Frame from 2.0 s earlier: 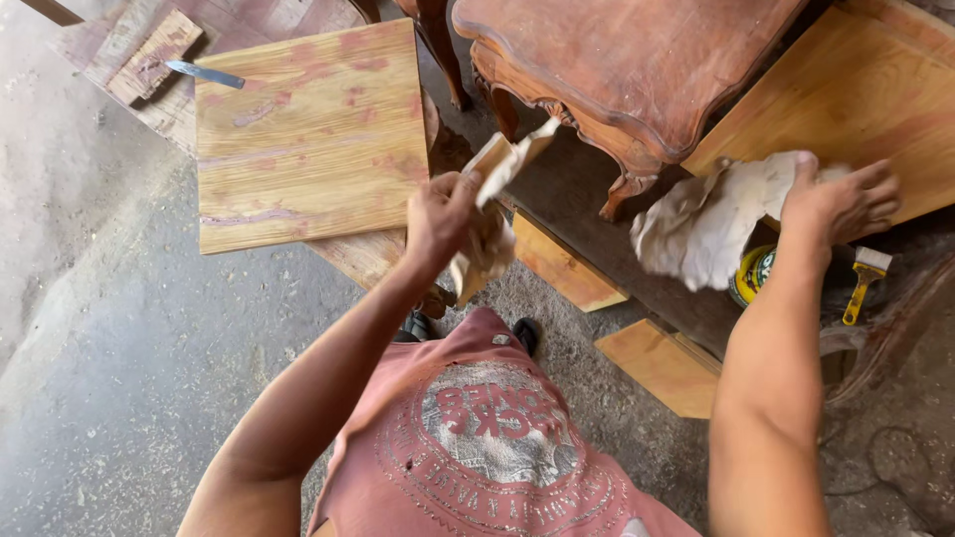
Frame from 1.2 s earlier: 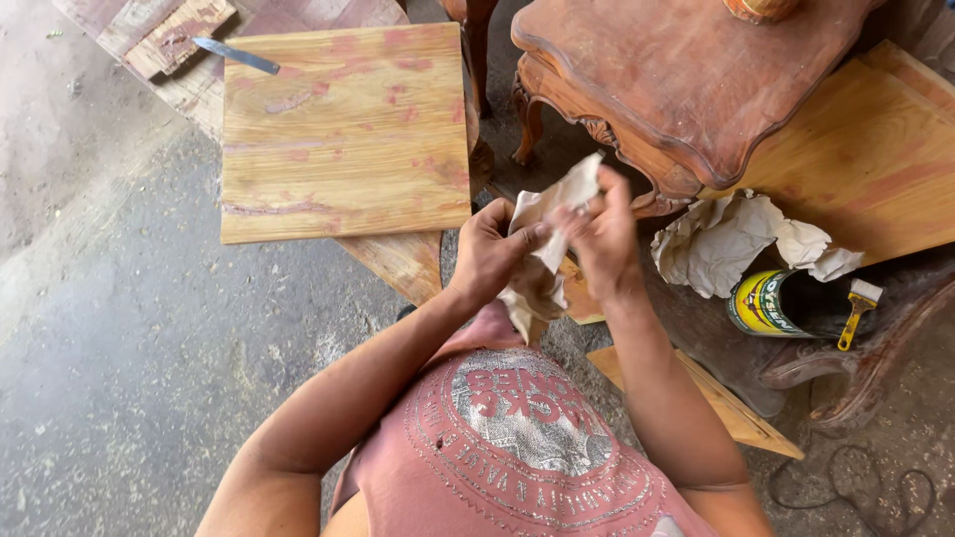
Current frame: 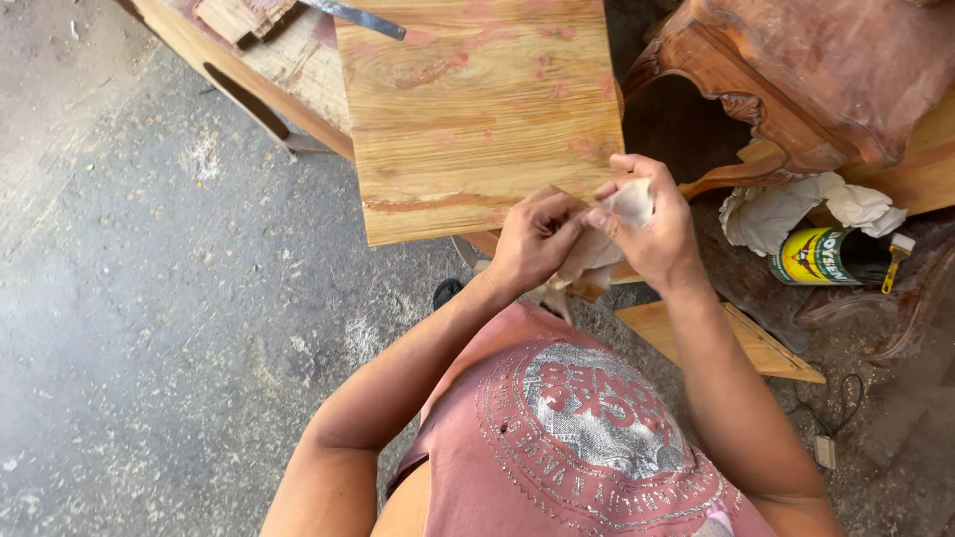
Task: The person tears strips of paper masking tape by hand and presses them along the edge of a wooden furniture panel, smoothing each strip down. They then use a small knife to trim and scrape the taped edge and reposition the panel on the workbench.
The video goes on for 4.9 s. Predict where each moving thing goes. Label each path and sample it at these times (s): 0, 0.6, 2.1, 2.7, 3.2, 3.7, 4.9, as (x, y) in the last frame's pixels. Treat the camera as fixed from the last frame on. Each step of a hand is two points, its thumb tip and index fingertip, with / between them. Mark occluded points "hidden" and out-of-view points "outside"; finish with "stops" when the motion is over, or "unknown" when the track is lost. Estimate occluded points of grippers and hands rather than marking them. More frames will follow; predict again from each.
crumpled paper sheet: (604, 239) (584, 230) (586, 263) (577, 289) (339, 241) (357, 189) (378, 173)
short torn paper patch: hidden hidden hidden hidden (529, 128) (429, 79) (421, 78)
left hand: (590, 217)/(586, 216) (553, 208)/(554, 213) (548, 215)/(551, 220) (547, 239)/(535, 239) (314, 182)/(331, 162) (373, 120)/(357, 99) (377, 116)/(383, 95)
right hand: (599, 210)/(612, 181) (550, 247)/(562, 213) (663, 329)/(620, 278) (569, 251)/(571, 243) (546, 111)/(549, 108) (451, 89)/(451, 97) (448, 82)/(450, 74)

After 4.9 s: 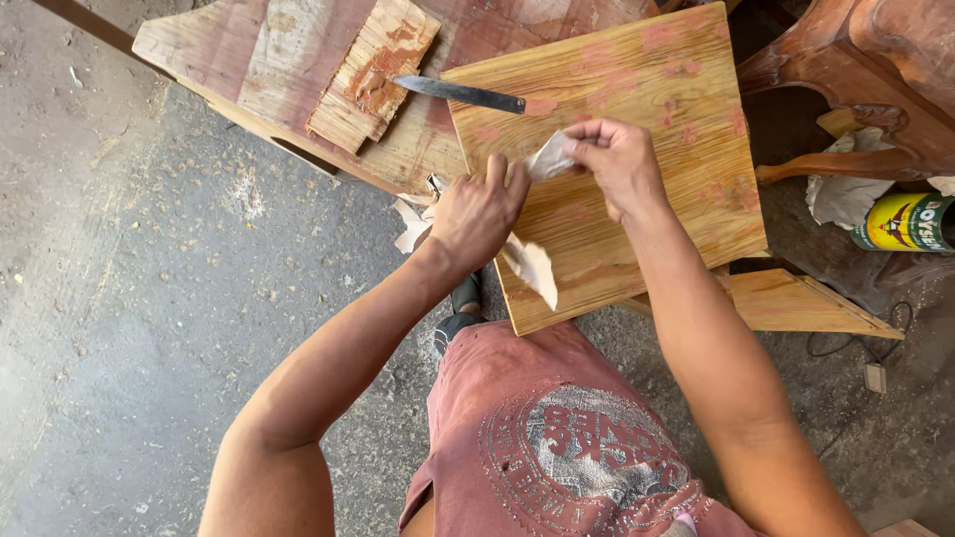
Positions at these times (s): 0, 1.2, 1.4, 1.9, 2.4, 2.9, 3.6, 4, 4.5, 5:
crumpled paper sheet: (515, 260) (527, 252) (527, 248) (520, 244) (530, 195) (712, 202) (785, 171) (837, 193) (817, 184) (854, 200)
left hand: (505, 200)/(510, 178) (526, 198)/(529, 176) (523, 188)/(529, 165) (516, 183)/(522, 167) (523, 102)/(520, 110) (714, 175)/(690, 194) (763, 222)/(716, 166) (817, 192)/(793, 188) (838, 152)/(819, 156) (874, 174)/(852, 153)
right hand: (567, 145)/(566, 135) (550, 205)/(557, 147) (573, 187)/(580, 132) (539, 193)/(540, 143) (768, 255)/(757, 165) (710, 218)/(712, 203) (772, 178)/(761, 174) (864, 183)/(849, 168) (850, 175)/(828, 166) (910, 151)/(911, 149)

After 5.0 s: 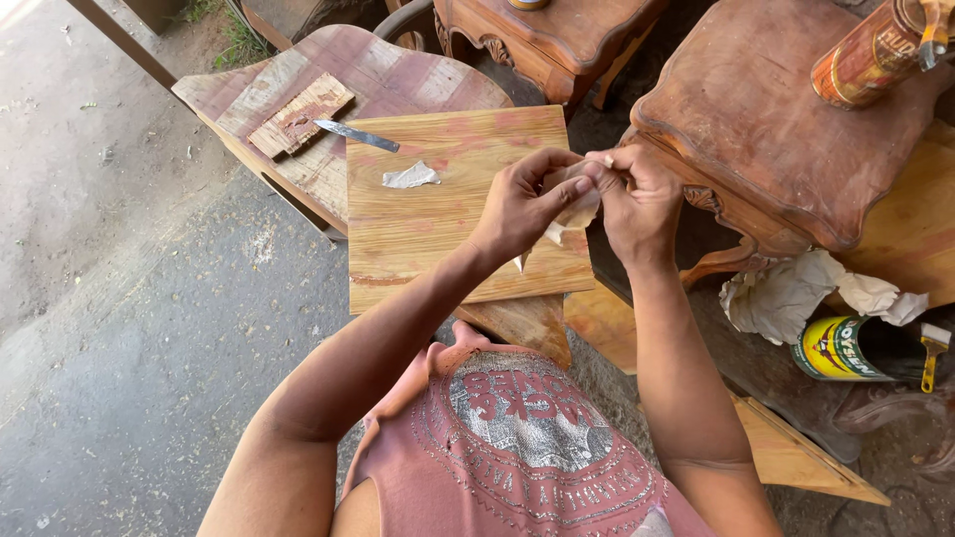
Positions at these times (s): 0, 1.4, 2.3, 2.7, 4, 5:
crumpled paper sheet: (575, 206) (566, 211) (558, 225) (572, 228) (533, 211) (534, 178)
left hand: (579, 183)/(575, 174) (564, 173)/(565, 192) (554, 163)/(549, 176) (553, 191)/(550, 202) (497, 186)/(506, 181) (355, 206)/(362, 213)
right hand: (589, 163)/(595, 164) (584, 179)/(588, 183) (567, 198)/(573, 190) (573, 188)/(582, 188) (540, 185)/(548, 171) (528, 162)/(564, 119)

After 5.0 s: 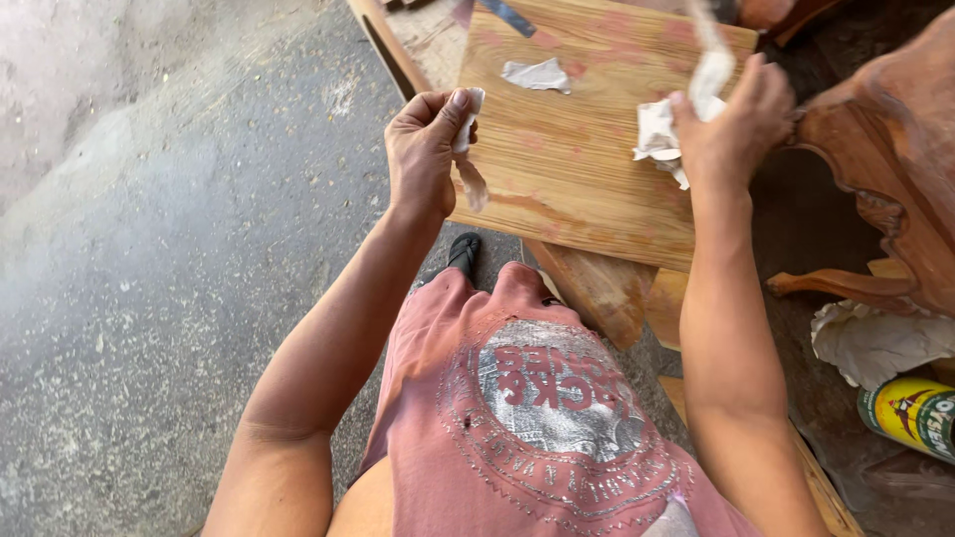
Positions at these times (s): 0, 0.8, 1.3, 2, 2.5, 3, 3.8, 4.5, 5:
long torn paper strip: (469, 146) (409, 136) (472, 193) (473, 179) (483, 190) (492, 204) (483, 197) stops
left hand: (463, 96)/(468, 106) (418, 121)/(419, 113) (459, 189)/(458, 194) (446, 174)/(456, 174) (458, 194)/(456, 179) (462, 200)/(459, 204) stops
right hand: (681, 96)/(758, 52) (455, 169)/(461, 171) (528, 204)/(534, 208) (548, 213)/(552, 204) (536, 217)/(555, 199) (549, 227)/(555, 233) (530, 223)/(551, 204) (488, 263)/(520, 218) (455, 259)/(482, 217)

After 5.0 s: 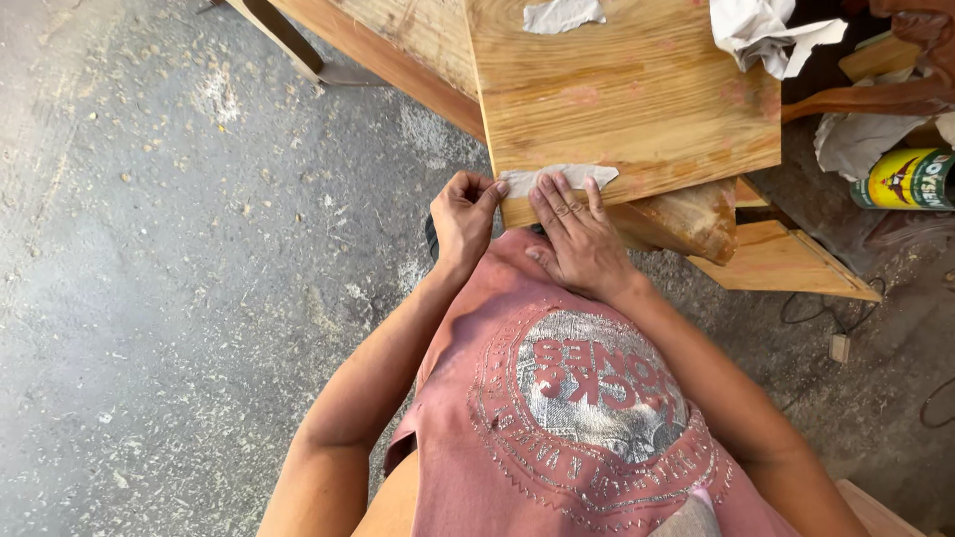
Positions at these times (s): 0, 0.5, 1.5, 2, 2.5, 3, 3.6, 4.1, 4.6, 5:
crumpled paper sheet: (764, 30) (764, 30) (764, 30) (764, 30) (764, 30) (764, 30) (764, 30) (764, 30) (763, 13) (755, 160)
left hand: (501, 185)/(493, 190) (491, 183)/(478, 193) (500, 209)/(495, 193) (501, 204)/(499, 191) (539, 232)/(552, 183) (541, 243)/(542, 178) (572, 243)/(574, 179) (619, 226)/(633, 176) (671, 175)/(662, 144) (686, 84)/(628, 37)
right hand: (529, 246)/(536, 189) (532, 249)/(534, 192) (509, 248)/(505, 191) (548, 240)/(547, 184) (546, 238)/(558, 184) (564, 225)/(573, 171) (619, 232)/(634, 180) (753, 142)/(799, 107) (753, 47)/(758, 35) (767, 175)/(769, 161)

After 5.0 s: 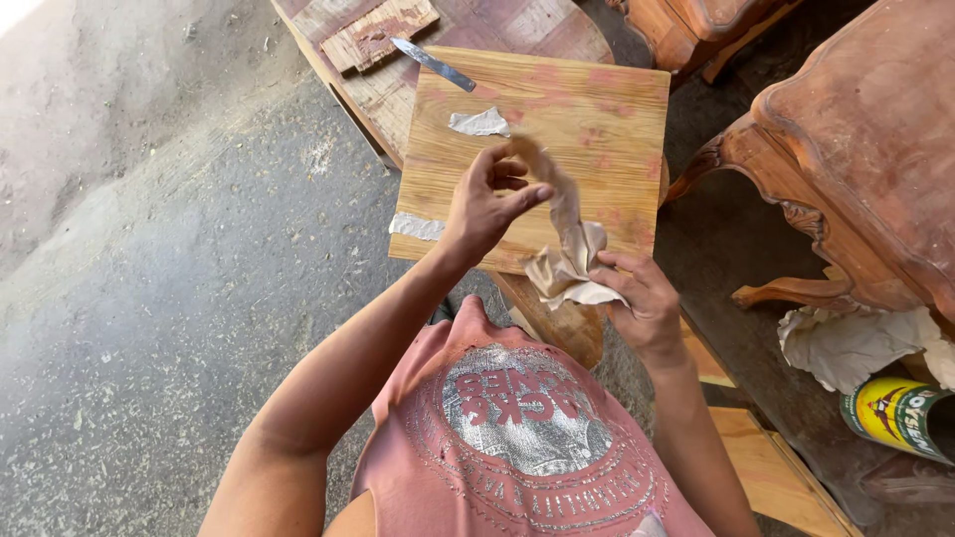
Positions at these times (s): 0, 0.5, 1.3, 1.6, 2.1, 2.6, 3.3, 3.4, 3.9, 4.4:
crumpled paper sheet: (570, 261) (583, 233) (584, 262) (614, 296) (596, 301) (595, 302) (892, 81) (869, 82) hidden hidden
small torn paper scrap: hidden hidden hidden hidden hidden hidden (477, 233) (465, 244) (398, 200) (354, 129)
left hand: (540, 195)/(516, 158) (573, 185)/(568, 183) (558, 191)/(532, 206) (561, 208)/(547, 209) (559, 221)/(552, 217) (557, 215)/(548, 224) (471, 220)/(474, 221) (463, 233)/(461, 228) (385, 199)/(384, 184) (339, 114)/(341, 94)
right hand: (611, 293)/(598, 273) (595, 223)/(603, 182) (569, 199)/(574, 200) (568, 211)/(574, 208) (571, 217)/(579, 219) (567, 218)/(578, 220) (914, 59)/(930, 47) (894, 89)/(921, 67) (440, 127)/(447, 103) (448, 81)/(455, 72)

